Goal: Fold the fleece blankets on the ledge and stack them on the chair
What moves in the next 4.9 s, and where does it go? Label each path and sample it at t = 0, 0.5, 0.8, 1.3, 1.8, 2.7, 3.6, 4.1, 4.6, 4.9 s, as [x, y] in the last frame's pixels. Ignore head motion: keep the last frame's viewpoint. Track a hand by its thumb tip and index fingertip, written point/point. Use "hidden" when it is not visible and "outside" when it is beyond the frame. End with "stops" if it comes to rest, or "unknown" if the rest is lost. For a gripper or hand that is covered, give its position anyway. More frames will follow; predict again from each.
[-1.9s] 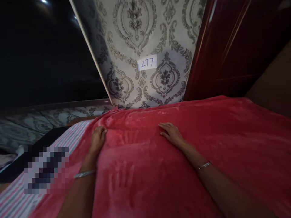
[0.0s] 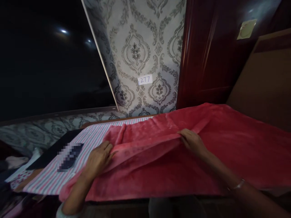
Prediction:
coral-red fleece blanket: [182, 151] [197, 152] [190, 154] [192, 151] [191, 153] [198, 146] [181, 138] [176, 136] [172, 145] [174, 141]
left hand: [114, 151]/[112, 154] [118, 193]/[121, 192] [100, 180]/[104, 175] [98, 166]/[97, 165] [73, 211]/[73, 197] unknown
right hand: [180, 136]/[175, 137] [197, 165]/[190, 161] [196, 167]/[190, 161] [196, 167]/[189, 161] [196, 168]/[189, 161] [196, 163]/[187, 157] [214, 93]/[210, 93] [221, 73]/[219, 77] [161, 123]/[157, 120] [155, 162]/[149, 158]

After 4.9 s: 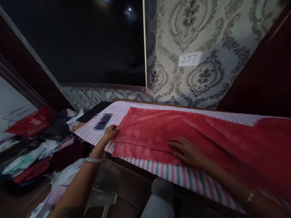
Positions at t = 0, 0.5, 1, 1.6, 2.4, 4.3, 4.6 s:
coral-red fleece blanket: [207, 139] [215, 142] [225, 148] [239, 152] [244, 152] [227, 92] [212, 121]
left hand: [119, 127]/[118, 129] [118, 133]/[114, 138] [121, 142]/[118, 144] [119, 140]/[114, 140] unknown
right hand: [174, 151]/[168, 145] [193, 145]/[182, 140] [195, 154]/[187, 147] [196, 157]/[186, 147] [214, 161]/[205, 157] outside [219, 131]/[208, 125]

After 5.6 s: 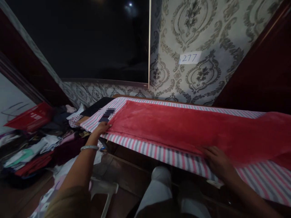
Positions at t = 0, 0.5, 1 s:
coral-red fleece blanket: [211, 133] [217, 135] [214, 134]
left hand: [113, 127]/[110, 128] [123, 131]/[124, 129] [127, 134]/[131, 132]
right hand: [207, 155]/[196, 149] [198, 156]/[193, 148] [191, 151]/[184, 149]

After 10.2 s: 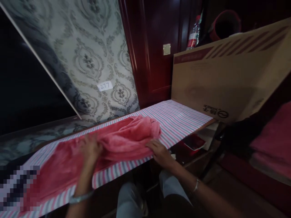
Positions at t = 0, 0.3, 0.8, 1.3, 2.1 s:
coral-red fleece blanket: [109, 145] [106, 148] [106, 148] [105, 149] [104, 150]
left hand: [108, 145]/[107, 136] [143, 159]/[144, 148] [146, 156]/[147, 155] [141, 150]/[144, 148] [116, 164]/[121, 153]
right hand: [155, 151]/[144, 145] [154, 159]/[144, 150] [155, 156]/[150, 155] [148, 152]/[146, 151] [150, 148]/[145, 146]

